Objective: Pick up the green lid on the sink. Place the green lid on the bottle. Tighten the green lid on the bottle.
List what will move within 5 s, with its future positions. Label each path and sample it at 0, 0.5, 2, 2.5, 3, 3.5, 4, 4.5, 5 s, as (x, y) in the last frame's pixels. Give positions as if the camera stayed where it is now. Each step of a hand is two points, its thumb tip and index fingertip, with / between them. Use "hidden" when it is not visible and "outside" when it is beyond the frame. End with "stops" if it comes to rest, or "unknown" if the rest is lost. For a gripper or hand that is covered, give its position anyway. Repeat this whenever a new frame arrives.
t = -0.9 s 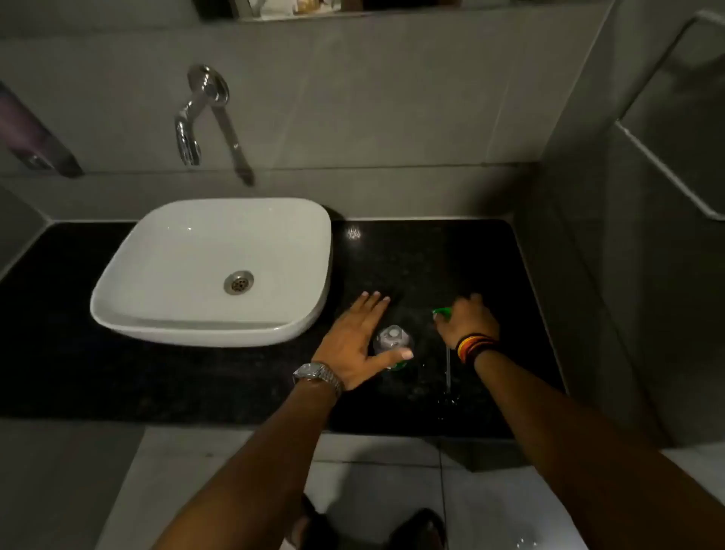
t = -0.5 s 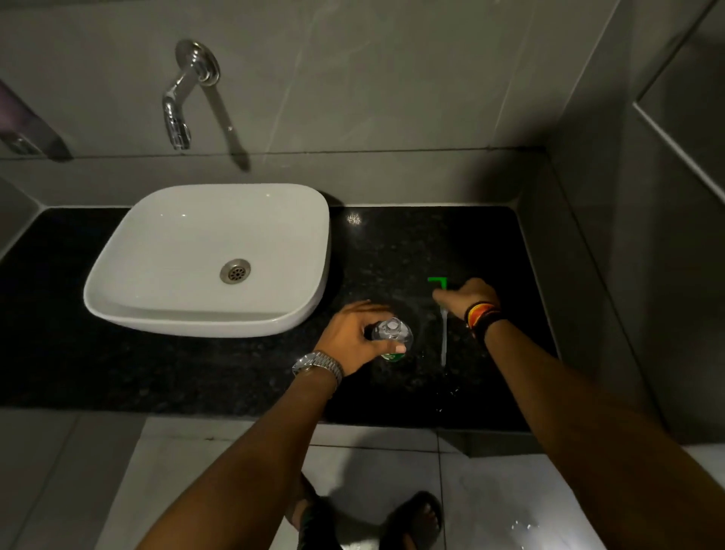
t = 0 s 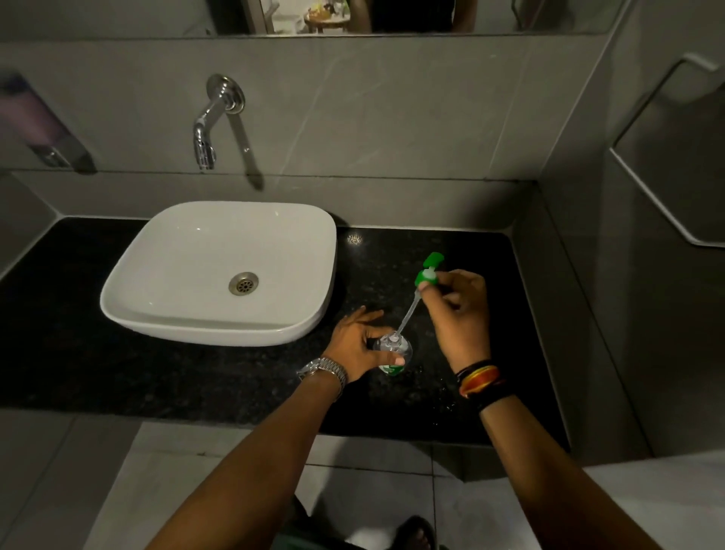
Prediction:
green pump lid with dip tube: (428, 274) (393, 333) stops
right hand: (421, 281)/(425, 285) (388, 348)/(399, 335) (392, 344)/(398, 331) (379, 344)/(401, 331) (383, 346)/(392, 328) (389, 347)/(394, 330) (392, 342)/(413, 306) (407, 334)/(410, 333) (390, 344)/(392, 348)

